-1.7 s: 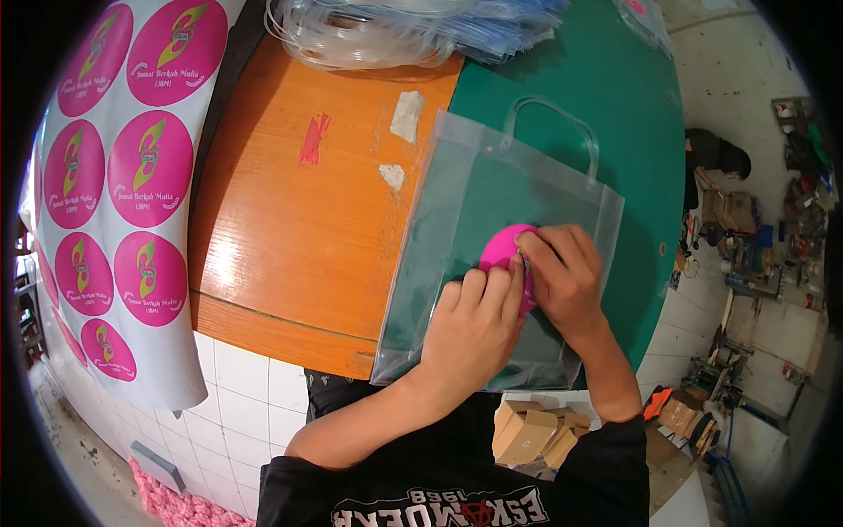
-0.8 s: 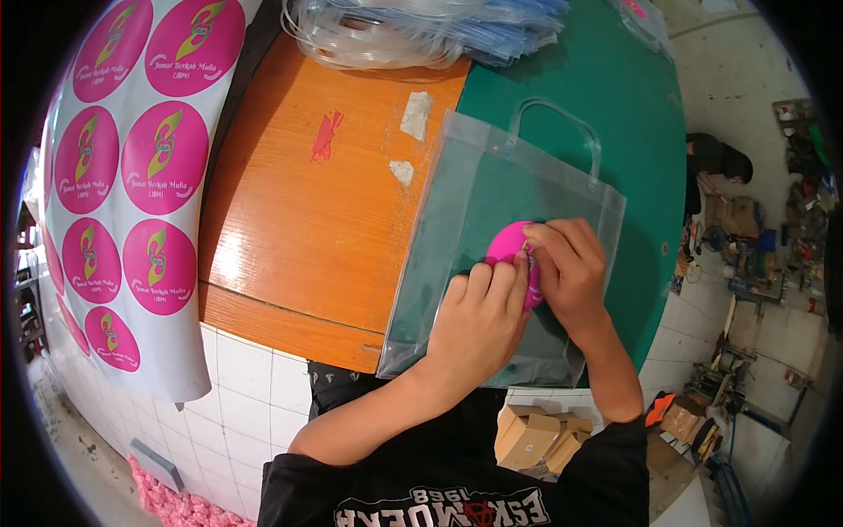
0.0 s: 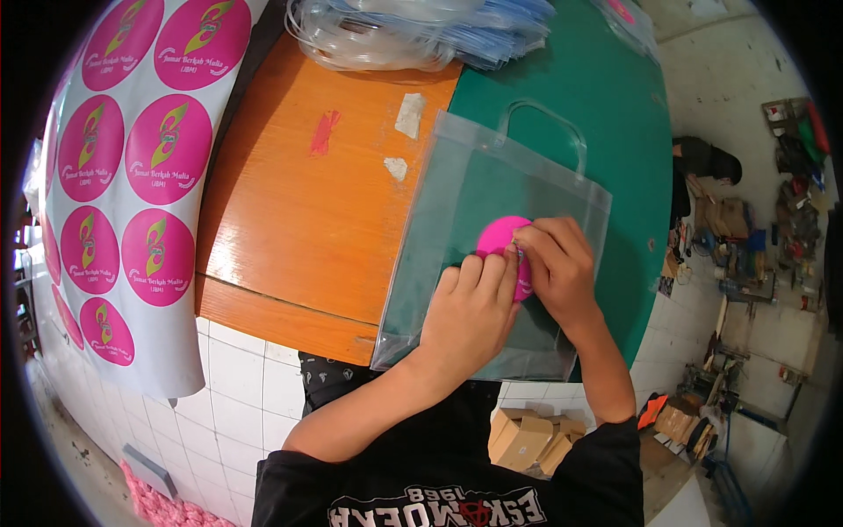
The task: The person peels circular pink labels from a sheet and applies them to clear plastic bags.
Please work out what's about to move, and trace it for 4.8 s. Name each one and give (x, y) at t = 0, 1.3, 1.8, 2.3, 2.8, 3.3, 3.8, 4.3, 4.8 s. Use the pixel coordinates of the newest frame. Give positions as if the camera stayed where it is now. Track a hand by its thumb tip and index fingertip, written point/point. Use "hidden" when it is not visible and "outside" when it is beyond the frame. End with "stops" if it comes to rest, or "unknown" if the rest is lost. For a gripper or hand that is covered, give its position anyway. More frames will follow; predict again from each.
left hand: (514, 304)/(511, 245) (510, 304)/(507, 247) (507, 305)/(504, 253) (504, 295)/(504, 243) (486, 256)/(502, 217) (474, 259)/(495, 218) (476, 277)/(493, 229) (460, 317)/(471, 273) (464, 319)/(471, 273)
right hand: (524, 244)/(520, 229) (513, 258)/(512, 226) (507, 261)/(510, 227) (510, 262)/(516, 223) (514, 312)/(527, 273) (512, 316)/(525, 275) (520, 309)/(534, 271) (510, 251)/(511, 219) (499, 253)/(510, 220)

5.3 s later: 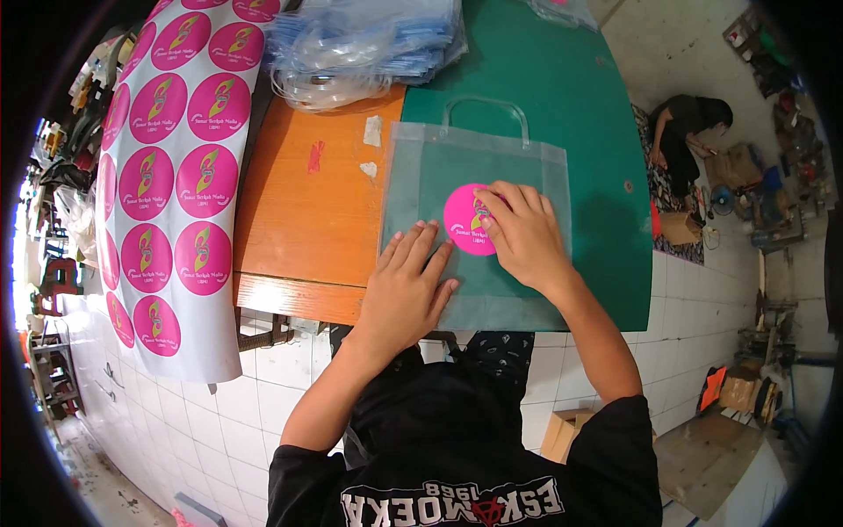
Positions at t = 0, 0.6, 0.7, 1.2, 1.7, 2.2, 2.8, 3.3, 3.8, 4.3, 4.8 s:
left hand: (451, 278)/(450, 238) (454, 281)/(451, 240) (454, 281)/(451, 240) (452, 282)/(451, 240) (453, 288)/(450, 249) (454, 290)/(449, 249) (454, 293)/(450, 251) (454, 293)/(451, 251) (453, 290)/(450, 250) (466, 237)/(462, 192) (468, 234)/(468, 186)
right hand: (488, 217)/(480, 191) (480, 220)/(477, 196) (480, 219)/(476, 195) (491, 214)/(482, 194) (482, 226)/(475, 200) (483, 224)/(476, 198) (486, 222)/(479, 198) (483, 223)/(479, 200) (483, 218)/(479, 198) (498, 192)/(488, 173) (525, 206)/(514, 183)

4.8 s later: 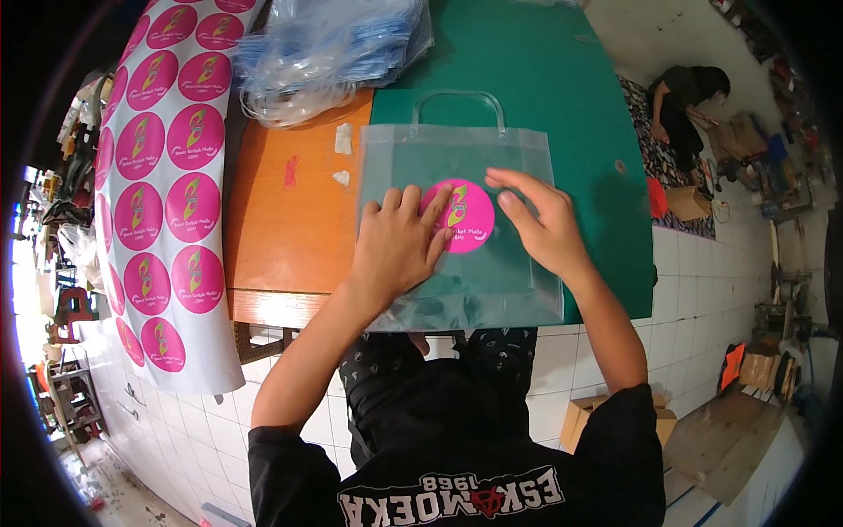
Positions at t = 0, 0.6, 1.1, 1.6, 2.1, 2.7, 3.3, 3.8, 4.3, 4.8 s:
clear plastic bag with pink label: (458, 219) (454, 219) (460, 220) (576, 222) stops
clear plastic bag with handles: hidden hidden hidden hidden hidden (333, 7) (304, 21) (267, 42) (302, 57) (324, 40)
left hand: (448, 231)/(443, 182) (406, 326)/(431, 286) (410, 323)/(437, 288) (521, 306)/(565, 287) (484, 346)/(499, 305) (374, 276)/(362, 249) (374, 274)/(365, 254) (303, 202)/(282, 173) (273, 125)/(282, 119) (251, 110)/(264, 102)
right hand: (501, 196)/(489, 173) (514, 323)/(525, 298) (559, 267)/(574, 250) (654, 276)/(655, 251) (617, 266)/(635, 227) (290, 39)/(306, 33) (280, 4)/outside (306, 76)/(334, 52) (384, 42)/(406, 12) (422, 10)/(429, 12)

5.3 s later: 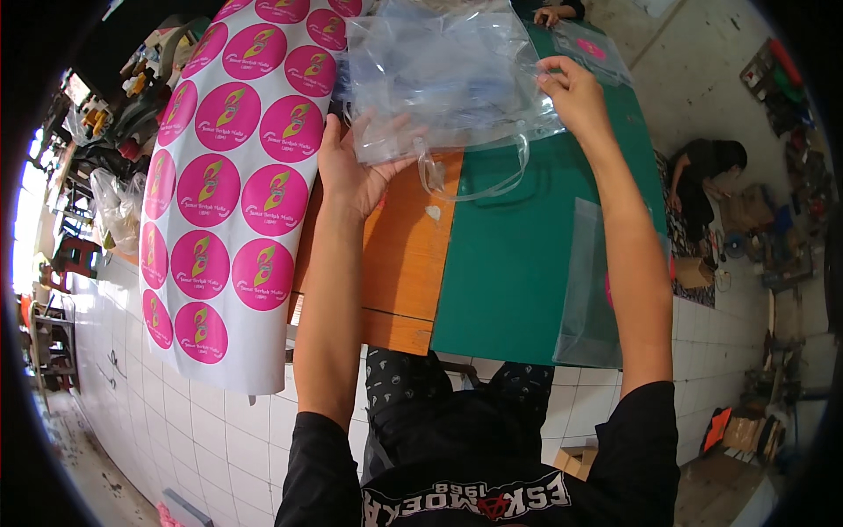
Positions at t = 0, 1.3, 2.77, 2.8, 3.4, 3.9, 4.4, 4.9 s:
clear plastic bag with handles: (448, 82) (488, 125) (585, 161) (591, 158) (514, 261) (493, 261) (493, 261) (506, 262)
left hand: (337, 109)/(379, 102) (392, 115)/(407, 112) (556, 105)/(556, 67) (570, 115)/(577, 78) (414, 263)/(437, 253) (444, 280)/(456, 241) (441, 285)/(450, 240) (460, 293)/(465, 245)
right hand: (537, 74)/(536, 64) (598, 118)/(583, 96) (654, 141)/(646, 123) (662, 148)/(655, 131) (611, 241)/(603, 239) (511, 307)/(517, 259) (626, 286)/(656, 265) (656, 296)/(673, 292)

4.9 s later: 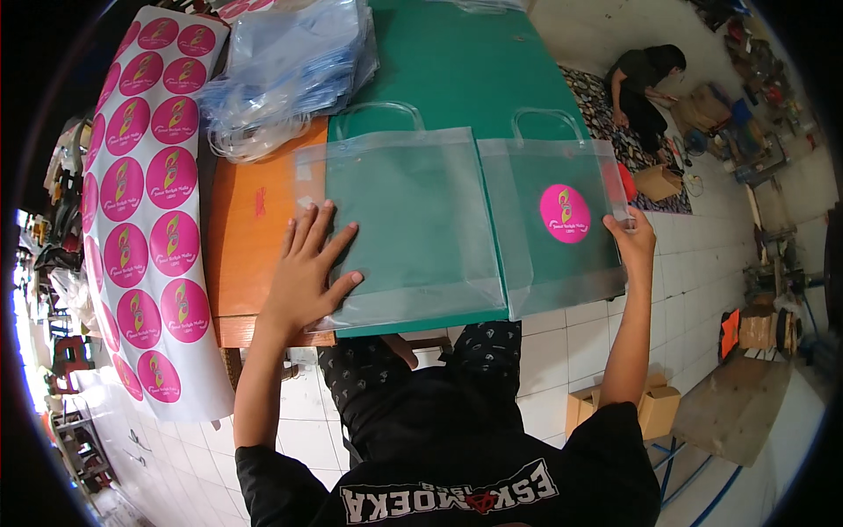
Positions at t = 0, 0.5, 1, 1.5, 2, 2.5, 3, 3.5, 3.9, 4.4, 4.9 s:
white sheet of round pink labels: (148, 206) (148, 206) (148, 206) (148, 206) (148, 206) (142, 298) (149, 293) stops
right hand: (604, 215)/(626, 205) (604, 211)/(630, 206) (419, 234)/(428, 179) (422, 229)/(425, 181) (316, 292)/(304, 251) (220, 302)/(191, 291) (211, 302)/(200, 299) (213, 307)/(206, 301) (213, 307)/(212, 305) (208, 309)/(202, 306) (204, 307)/(194, 305)

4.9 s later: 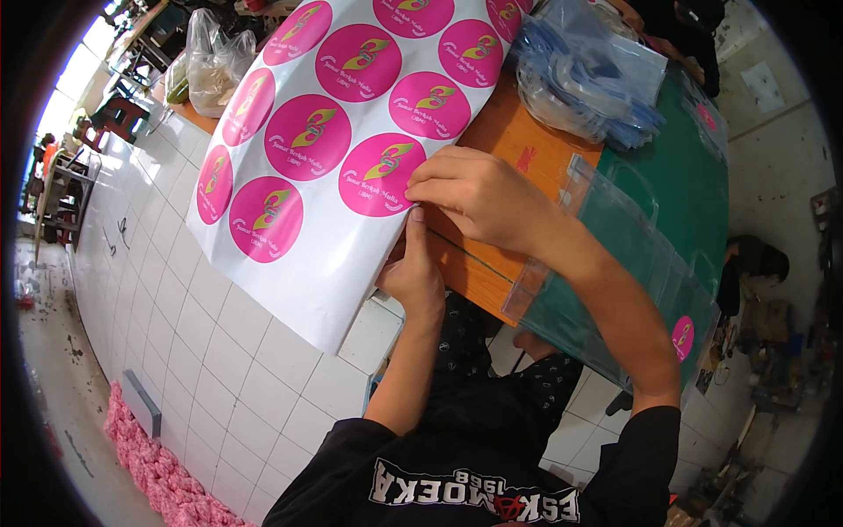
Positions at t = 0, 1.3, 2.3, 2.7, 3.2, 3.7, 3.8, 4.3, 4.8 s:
white sheet of round pink labels: (335, 120) (337, 119) (337, 119) (335, 119) (332, 119) (327, 117) (329, 117) (328, 118) (369, 122)
round pink label: (382, 175) (387, 173) (387, 175) (386, 174) (383, 164) (378, 125) (378, 119) (381, 57) (573, 171)
left hand: (417, 208)/(395, 194) (417, 209)/(398, 194) (422, 212)/(415, 202) (399, 216)/(409, 212) (396, 217)/(411, 209) (395, 217)/(413, 209) (395, 217)/(413, 210) (389, 213)/(417, 214) (480, 207)/(514, 232)
right hand: (428, 200)/(417, 189) (432, 201)/(427, 193) (429, 201)/(427, 195) (411, 187)/(416, 177) (395, 135)/(397, 129) (390, 83)/(394, 81) (390, 75)/(395, 74) (409, 33)/(417, 29) (627, 157)/(633, 150)

